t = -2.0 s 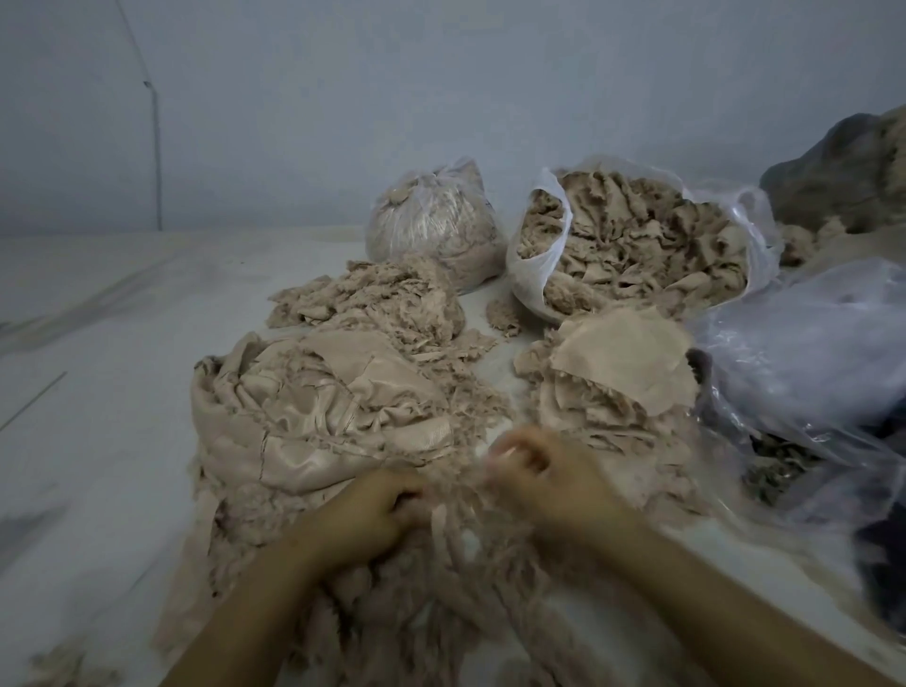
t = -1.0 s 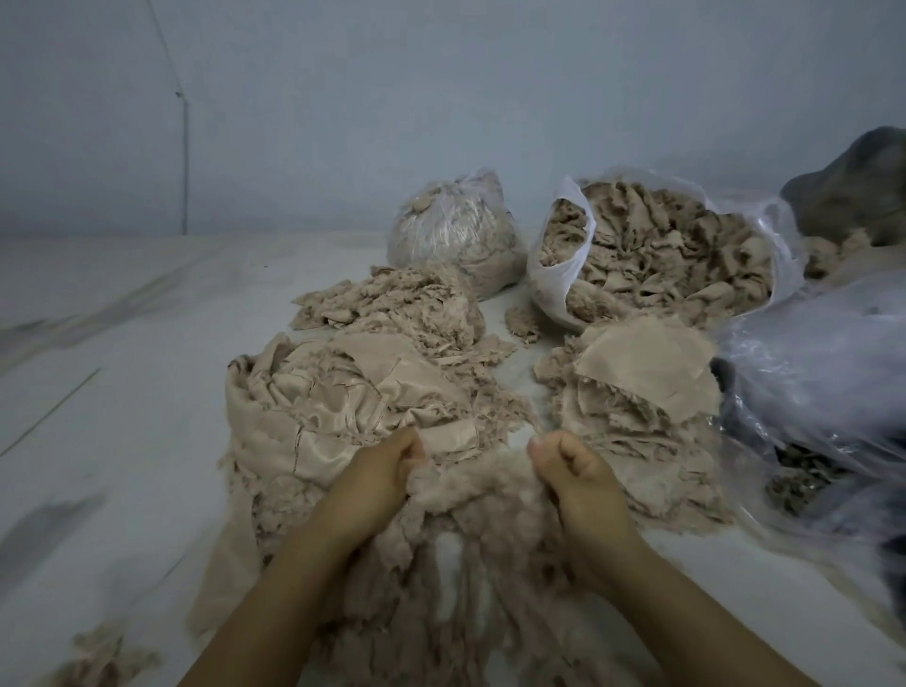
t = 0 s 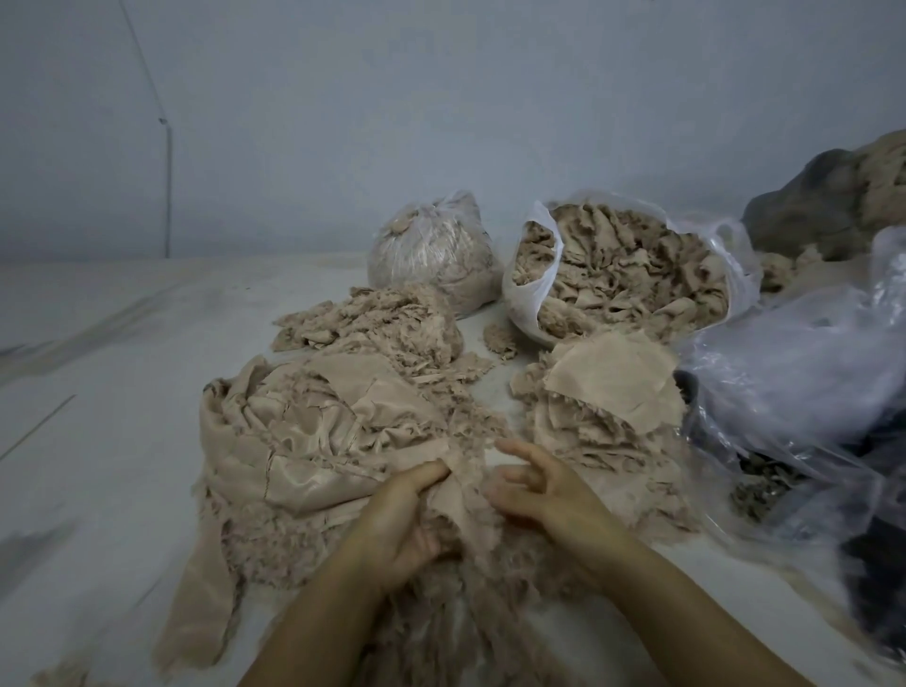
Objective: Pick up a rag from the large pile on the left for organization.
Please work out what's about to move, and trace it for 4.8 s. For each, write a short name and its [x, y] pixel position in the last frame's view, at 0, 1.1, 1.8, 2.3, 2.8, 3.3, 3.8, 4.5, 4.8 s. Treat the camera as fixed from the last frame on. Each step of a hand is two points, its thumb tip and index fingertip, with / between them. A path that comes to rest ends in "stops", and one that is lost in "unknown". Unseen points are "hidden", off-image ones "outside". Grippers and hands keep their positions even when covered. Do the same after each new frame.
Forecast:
small beige rag: [464, 503] [450, 488] [555, 373] [583, 365] stops
beige rag with jagged edge: hidden hidden hidden [440, 543] [466, 488] [526, 470] [489, 443] [420, 415] [430, 426]
left hand: [457, 470]/[489, 480] [424, 443]/[443, 450] [416, 426]/[409, 468] [397, 514]/[381, 532] [424, 481]/[423, 496] [495, 584]/[482, 525] [505, 544]/[500, 526] [382, 412]/[398, 417] [392, 430]/[414, 438]
right hand: [480, 494]/[483, 449] [487, 468]/[489, 496] [587, 326]/[594, 341] [482, 530]/[508, 567] [486, 462]/[484, 486] [523, 444]/[519, 443] [491, 466]/[471, 414] [447, 438]/[458, 463] [455, 451]/[466, 434]

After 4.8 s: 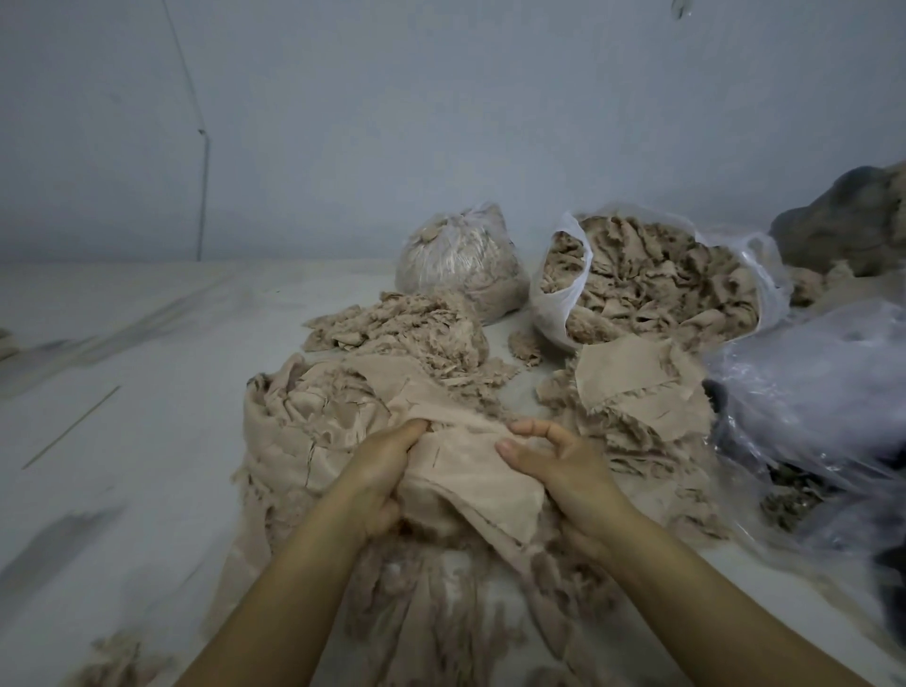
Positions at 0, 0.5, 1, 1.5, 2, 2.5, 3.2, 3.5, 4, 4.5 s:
beige rag with jagged edge: [467, 422] [490, 441] [546, 464] [572, 559] [536, 463] [525, 481] [561, 426] [601, 383] [618, 378] [618, 378]
beige satin rag: [474, 479] [458, 506] [400, 527] [398, 500] [406, 538] [406, 551] [457, 535] [485, 519] [490, 515] [498, 484]
left hand: [430, 425]/[450, 434] [462, 438]/[483, 455] [447, 464]/[453, 472] [427, 434]/[439, 441] [458, 445]/[461, 475] [481, 466]/[482, 465] [458, 425]/[473, 453] [470, 409]/[488, 432] [479, 441]/[477, 463] [422, 420]/[421, 443]
right hand: [493, 446]/[502, 431] [491, 458]/[477, 469] [547, 435]/[539, 454] [532, 559]/[540, 538] [541, 414]/[531, 444] [511, 438]/[503, 460] [572, 366]/[572, 374] [593, 329]/[600, 340] [506, 455]/[515, 474] [520, 433]/[524, 448]

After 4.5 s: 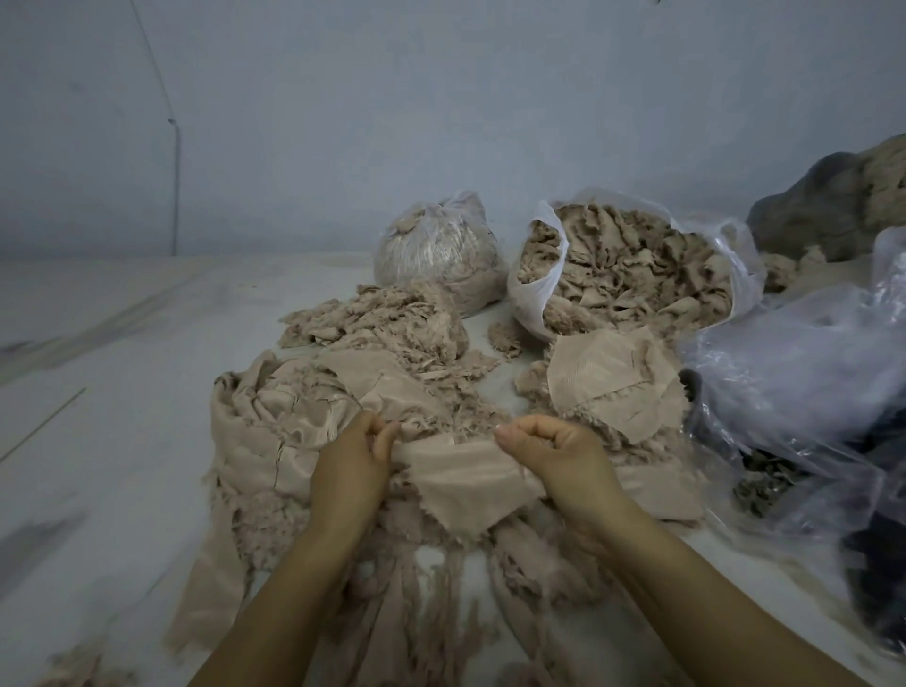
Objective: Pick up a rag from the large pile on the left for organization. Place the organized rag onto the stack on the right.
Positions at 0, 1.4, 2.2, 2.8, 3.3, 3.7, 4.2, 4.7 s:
beige satin rag: [467, 482] [501, 465] [616, 348] [628, 367] stops
triangular beige satin rag: hidden hidden hidden hidden [526, 562] [493, 555] [481, 573] [503, 527]
left hand: [393, 416]/[392, 440] [492, 418]/[500, 428] [594, 350]/[615, 352] [469, 470]/[474, 443] [392, 468]/[400, 454] [474, 561]/[466, 550] [473, 481]/[469, 507] [491, 462]/[495, 490]
right hand: [489, 428]/[493, 444] [610, 484]/[608, 486] [603, 365]/[600, 343] [482, 468]/[482, 441] [567, 607]/[590, 621] [504, 573]/[522, 571] [482, 546]/[517, 559] [523, 462]/[505, 476]

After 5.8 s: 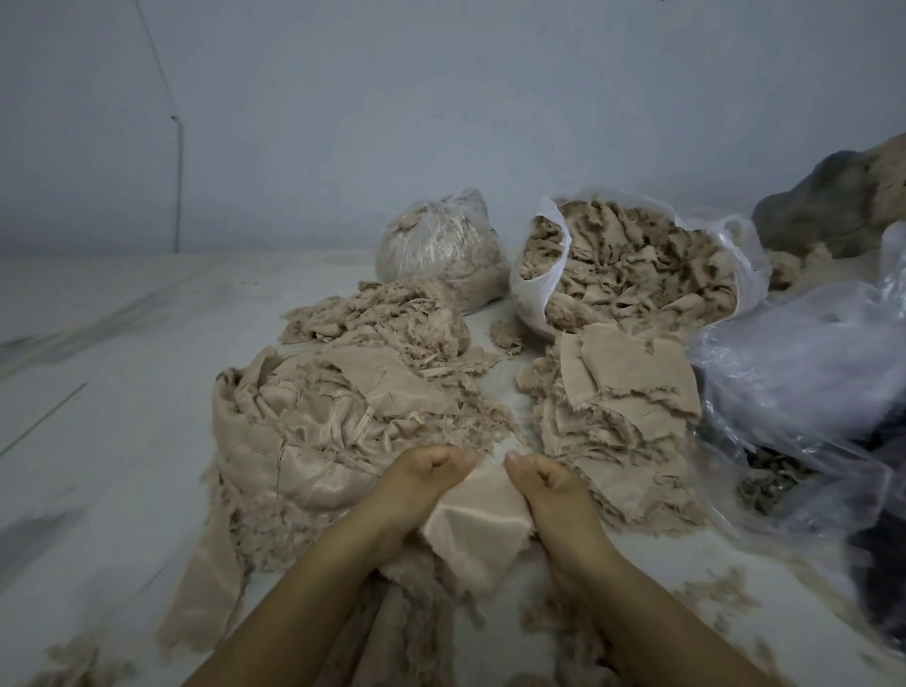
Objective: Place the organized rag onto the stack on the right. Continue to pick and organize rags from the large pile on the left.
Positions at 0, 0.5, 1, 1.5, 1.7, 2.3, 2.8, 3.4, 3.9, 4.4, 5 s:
triangular beige satin rag: [478, 524] [584, 382] [599, 394] stops
creased beige rag: hidden hidden hidden [444, 491] [446, 492] [473, 503] [524, 493] [513, 523] [496, 517] [507, 526] [524, 490]
left hand: [483, 450]/[481, 480] [435, 437]/[428, 459] [386, 457]/[375, 476] [442, 496]/[445, 514] [422, 487]/[405, 511] [415, 474]/[409, 495] [502, 482]/[477, 501] [498, 474]/[501, 479] [486, 442]/[500, 453] [460, 430]/[475, 455] [487, 453]/[493, 480]
right hand: [503, 451]/[502, 483] [618, 317]/[615, 353] [432, 623]/[442, 622] [435, 511]/[446, 487] [477, 465]/[495, 495] [519, 491]/[518, 500] [543, 468]/[522, 473] [509, 452]/[488, 474] [515, 468]/[504, 476] [501, 468]/[510, 503] [549, 421]/[539, 441]

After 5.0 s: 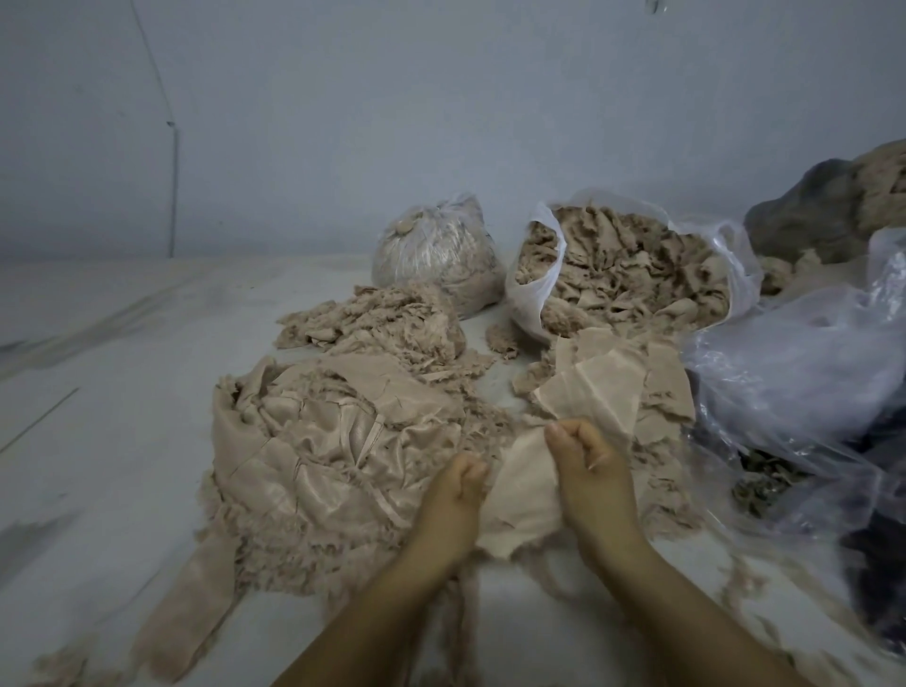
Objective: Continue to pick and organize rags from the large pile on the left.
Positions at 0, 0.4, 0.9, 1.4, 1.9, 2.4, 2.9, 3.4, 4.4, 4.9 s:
creased beige rag: [521, 493] [580, 375] [588, 375] stops
oblong beige satin rag: hidden hidden [420, 526] [427, 523] [426, 519] [450, 545] [466, 524] [484, 530] [520, 566] [504, 548]
left hand: [483, 456]/[489, 483] [477, 458]/[460, 494] [411, 551]/[421, 487] [435, 458]/[448, 448] [430, 470]/[440, 474] [415, 431]/[434, 469] [429, 439]/[393, 489] [434, 452]/[426, 494] [501, 482]/[501, 482] [446, 455]/[465, 455]
right hand: [546, 425]/[535, 444] [610, 326]/[619, 321] [438, 501]/[454, 511] [431, 494]/[442, 510] [437, 493]/[450, 511] [492, 483]/[496, 505] [525, 460]/[513, 477] [480, 460]/[480, 477] [486, 505]/[503, 517] [482, 500]/[507, 518]

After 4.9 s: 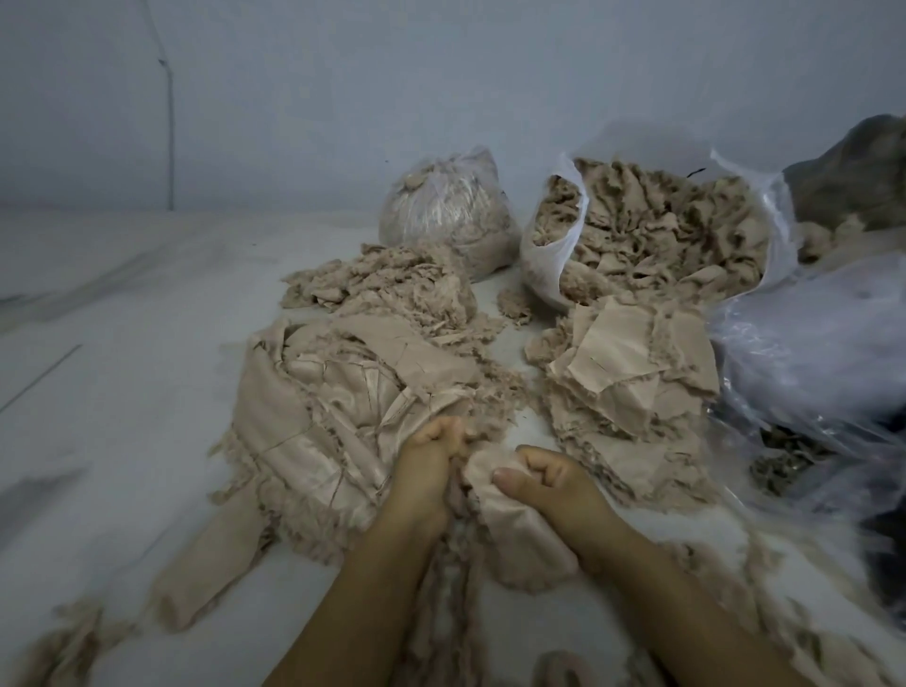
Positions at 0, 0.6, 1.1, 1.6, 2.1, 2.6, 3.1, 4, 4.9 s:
oblong beige satin rag: [517, 521] [524, 510] [526, 444] [606, 315] [617, 322] stops
frayed beige rag: hidden hidden hidden hidden [398, 479] [414, 454] [505, 427] [529, 477] [471, 417]
left hand: [457, 424]/[477, 425] [511, 424]/[529, 453] [490, 436]/[510, 443] [448, 413]/[466, 437] [355, 452]/[368, 441] [337, 387]/[335, 418] [471, 474]/[465, 471] [422, 405]/[436, 398] [475, 370]/[482, 396]
right hand: [495, 472]/[519, 490] [511, 430]/[516, 444] [563, 412]/[561, 430] [636, 264]/[654, 280] [434, 458]/[451, 488] [503, 421]/[488, 426] [551, 401]/[541, 404] [507, 466]/[520, 493] [516, 480]/[497, 488]

